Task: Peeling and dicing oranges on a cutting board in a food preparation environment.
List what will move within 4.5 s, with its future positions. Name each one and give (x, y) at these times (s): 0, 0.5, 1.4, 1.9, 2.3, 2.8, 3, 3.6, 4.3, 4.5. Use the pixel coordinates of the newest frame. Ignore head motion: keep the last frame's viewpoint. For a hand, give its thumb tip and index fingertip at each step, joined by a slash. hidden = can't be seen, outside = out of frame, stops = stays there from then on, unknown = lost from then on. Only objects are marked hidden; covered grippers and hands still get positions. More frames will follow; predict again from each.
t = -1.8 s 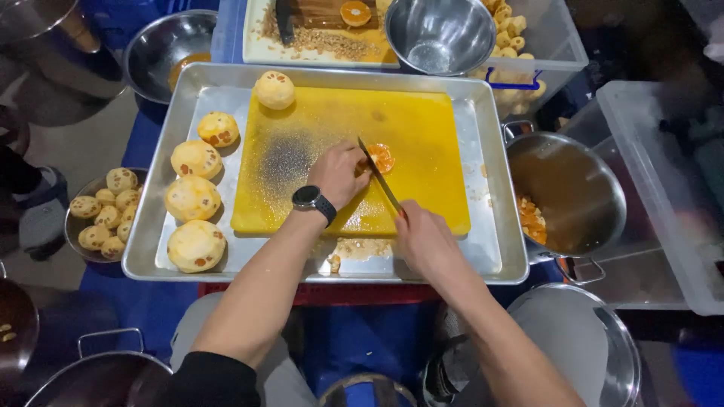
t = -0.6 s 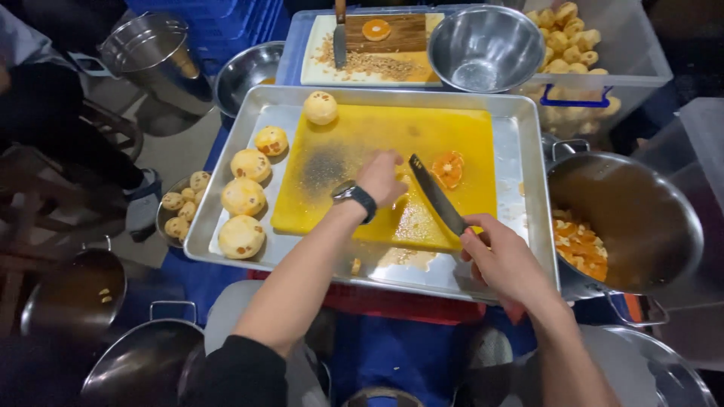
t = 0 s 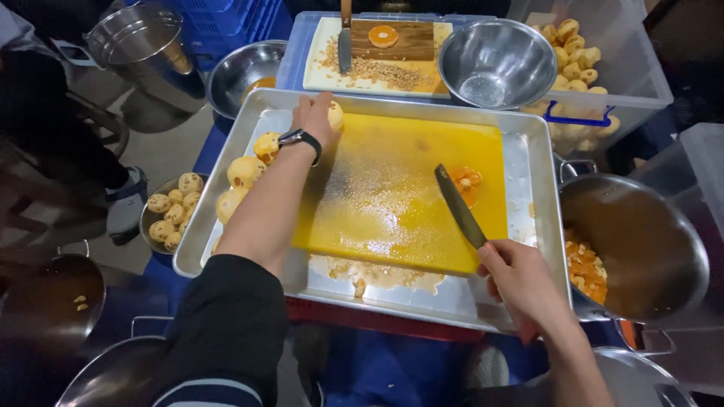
dark-bladed kitchen knife: (466, 219) (402, 227) (382, 237) (376, 229) (364, 203) (363, 201) (363, 199) (385, 225) (356, 220) (357, 202)
pale peeled orange: (329, 116) (362, 200) (351, 193) (350, 189) stops
left hand: (338, 132)/(329, 101) (375, 224)/(360, 177) (354, 185)/(343, 173) (352, 181)/(341, 171) (348, 181)/(338, 170) (345, 178)/(337, 169) (349, 180)/(340, 171) (344, 178)/(338, 169) stops
right hand: (485, 250)/(477, 257) (421, 259)/(422, 267) (397, 271)/(397, 265) (388, 266)/(389, 263) (376, 232)/(376, 248) (374, 231)/(377, 247) (370, 226)/(374, 241) (401, 252)/(401, 271) (366, 235)/(367, 249) (368, 235)/(370, 248)

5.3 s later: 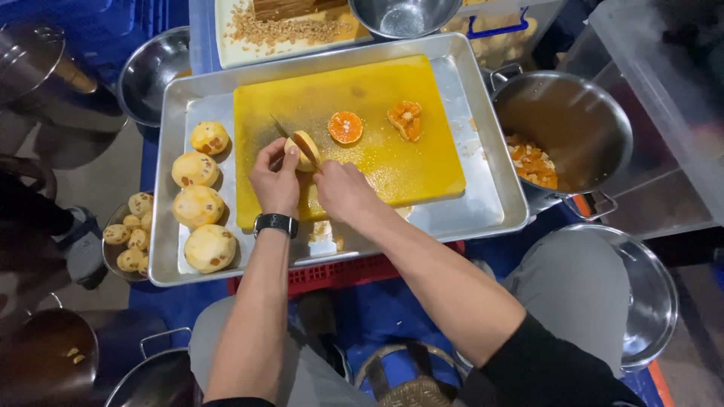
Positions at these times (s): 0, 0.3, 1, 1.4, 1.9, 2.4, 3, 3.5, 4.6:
dark-bladed kitchen knife: (305, 156) (340, 190) (321, 188) (301, 163) (310, 177) (328, 191) (365, 170) (424, 136) (402, 163)
pale peeled orange: (300, 153) (296, 154) (294, 155) (294, 154) (291, 154) (290, 160) (289, 168) (289, 97) (291, 106)
left hand: (294, 147)/(283, 141) (289, 145)/(281, 139) (290, 150)/(284, 141) (290, 153)/(281, 145) (289, 151)/(281, 145) (284, 156)/(279, 143) (286, 166)/(280, 146) (302, 103)/(289, 82) (344, 147)/(325, 122)
right hand: (317, 175)/(323, 188) (361, 213)/(366, 226) (340, 214)/(345, 221) (322, 188)/(328, 201) (329, 199)/(336, 211) (355, 220)/(362, 231) (394, 194)/(396, 209) (451, 162)/(448, 183) (425, 180)/(418, 198)

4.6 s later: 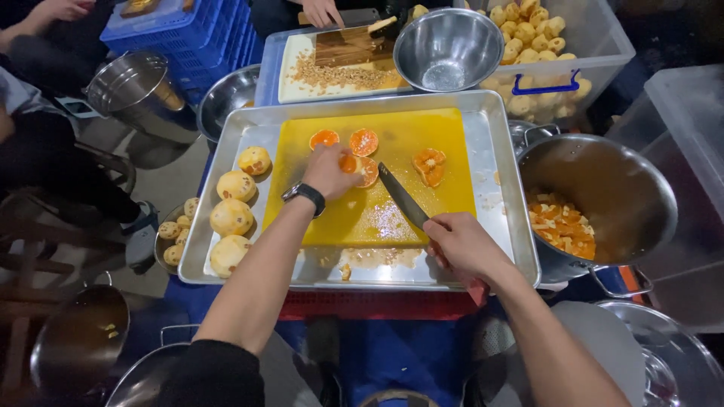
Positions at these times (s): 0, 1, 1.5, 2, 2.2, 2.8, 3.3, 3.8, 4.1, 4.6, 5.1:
dark-bladed kitchen knife: (407, 205) (420, 201) (441, 246) (407, 201) (387, 213) (353, 206) (349, 208) (333, 195) (335, 200) (348, 208) (339, 219)
small peeled orange with spots: (255, 161) (255, 161) (255, 161) (255, 161) (254, 159) (319, 194) (319, 184) (320, 185) (317, 184) stops
stack of round orange slices: (358, 170) (313, 84) (311, 82) (303, 81) stops
left hand: (362, 183)/(350, 158) (327, 104)/(315, 81) (322, 93)/(298, 76) (266, 142)/(252, 122) (264, 179)/(241, 149) (329, 215)/(319, 179) (325, 185)/(314, 170) (322, 188)/(310, 173) (323, 185)/(311, 173) (314, 182)/(305, 177) (311, 185)/(305, 176)
right hand: (426, 224)/(420, 241) (445, 228)/(461, 254) (477, 263)/(477, 259) (432, 229)/(443, 258) (415, 240)/(425, 264) (375, 231)/(379, 245) (370, 235)/(373, 245) (343, 209)/(350, 224) (346, 214)/(354, 230) (366, 230)/(370, 247) (355, 241)/(358, 250)

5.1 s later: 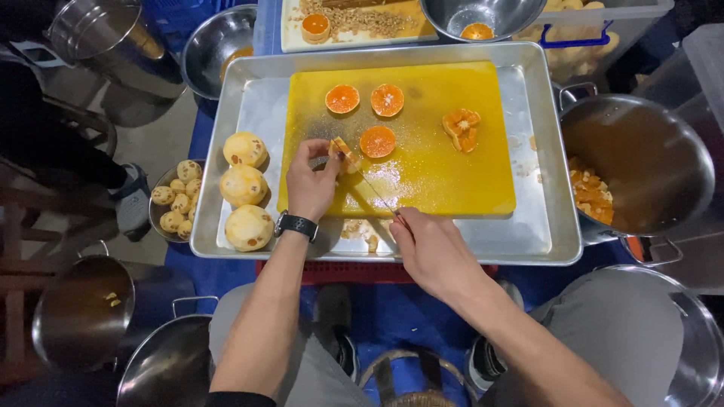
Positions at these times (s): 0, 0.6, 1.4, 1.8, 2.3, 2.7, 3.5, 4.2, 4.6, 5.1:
dark-bladed kitchen knife: (377, 193) (373, 192) (359, 177) (374, 194) (377, 191) (377, 194) (368, 191) (351, 170) (380, 203) (426, 172)
small peeled orange with spots: (343, 156) (343, 156) (341, 154) (334, 156) (337, 160) (343, 158) (344, 159) (343, 156) (330, 159) (320, 141)
stack of ragged orange slices: hidden hidden hidden (354, 151) (370, 139) stops
left hand: (337, 153)/(328, 142) (337, 152)/(329, 143) (337, 151)/(328, 141) (330, 149)/(324, 144) (327, 159)/(326, 148) (342, 160)/(333, 147) (339, 160)/(332, 148) (339, 160)/(332, 150) (322, 162)/(319, 149) (314, 146)/(310, 134)
right hand: (397, 218)/(396, 226) (391, 217)/(392, 230) (376, 197)/(379, 212) (399, 222)/(401, 234) (397, 221)/(397, 235) (394, 221)/(393, 232) (382, 214)/(384, 230) (365, 188)/(367, 204) (405, 233)/(407, 253) (456, 204)/(454, 219)

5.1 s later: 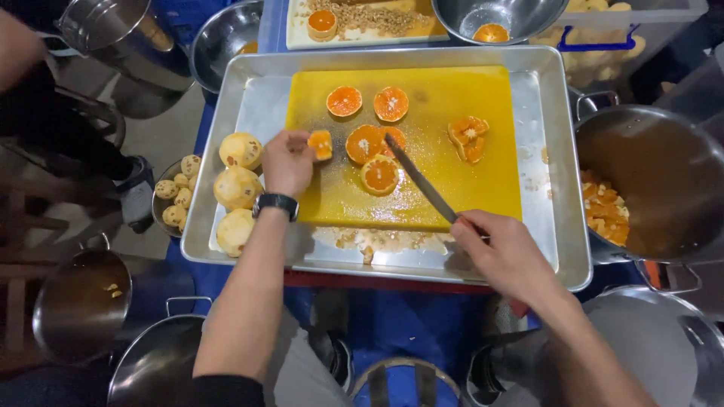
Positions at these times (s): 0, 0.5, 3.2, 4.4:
dark-bladed kitchen knife: (425, 185) (443, 210) (465, 209) (393, 194)
small peeled orange with spots: (319, 145) (314, 119) stops
peeled orange with spots: (240, 150) (240, 150) (240, 150) (340, 176)
stack of ragged orange slices: (372, 159) (380, 170) (303, 27) (303, 27)
left hand: (312, 150)/(308, 137) (395, 191)/(368, 165) outside/(284, 5) (350, 197)/(330, 158)
right hand: (455, 222)/(453, 236) (472, 244)/(468, 269) (503, 246)/(491, 250) (423, 225)/(420, 234)

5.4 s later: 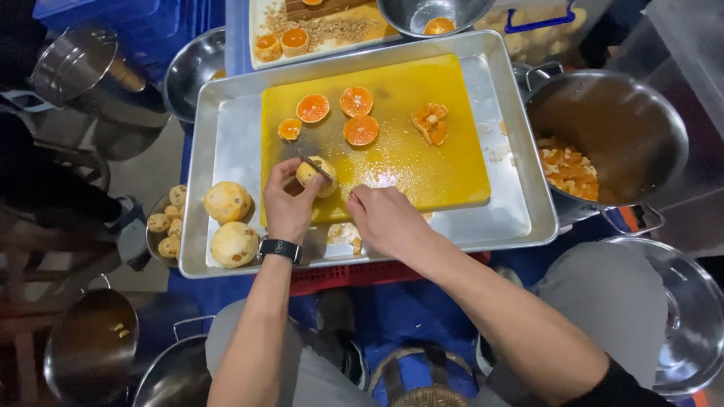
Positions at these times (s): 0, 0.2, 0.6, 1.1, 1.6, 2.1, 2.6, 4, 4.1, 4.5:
dark-bladed kitchen knife: (331, 182) (344, 192) (350, 201) (341, 205) (321, 187) (316, 180) (331, 194) (320, 194) (309, 186) (347, 221)
peeled orange with spots: (317, 176) (315, 175) (312, 174) (313, 175) (314, 175) (311, 174) (313, 174) (309, 174) (306, 175) (301, 182)
left hand: (321, 175)/(300, 158) (320, 173)/(299, 160) (312, 167)/(294, 158) (305, 171)/(295, 160) (303, 171)/(292, 161) (305, 167)/(294, 160) (303, 167)/(293, 160) (302, 175)/(294, 167) (302, 174)/(293, 168) (286, 178)/(283, 167)
right hand: (350, 196)/(359, 214) (363, 212)/(371, 233) (372, 221)/(380, 236) (358, 222)/(364, 236) (336, 195)/(344, 213) (330, 193)/(337, 208) (345, 215)/(355, 226) (332, 212)/(344, 228) (325, 205)/(331, 217) (375, 243)/(383, 257)

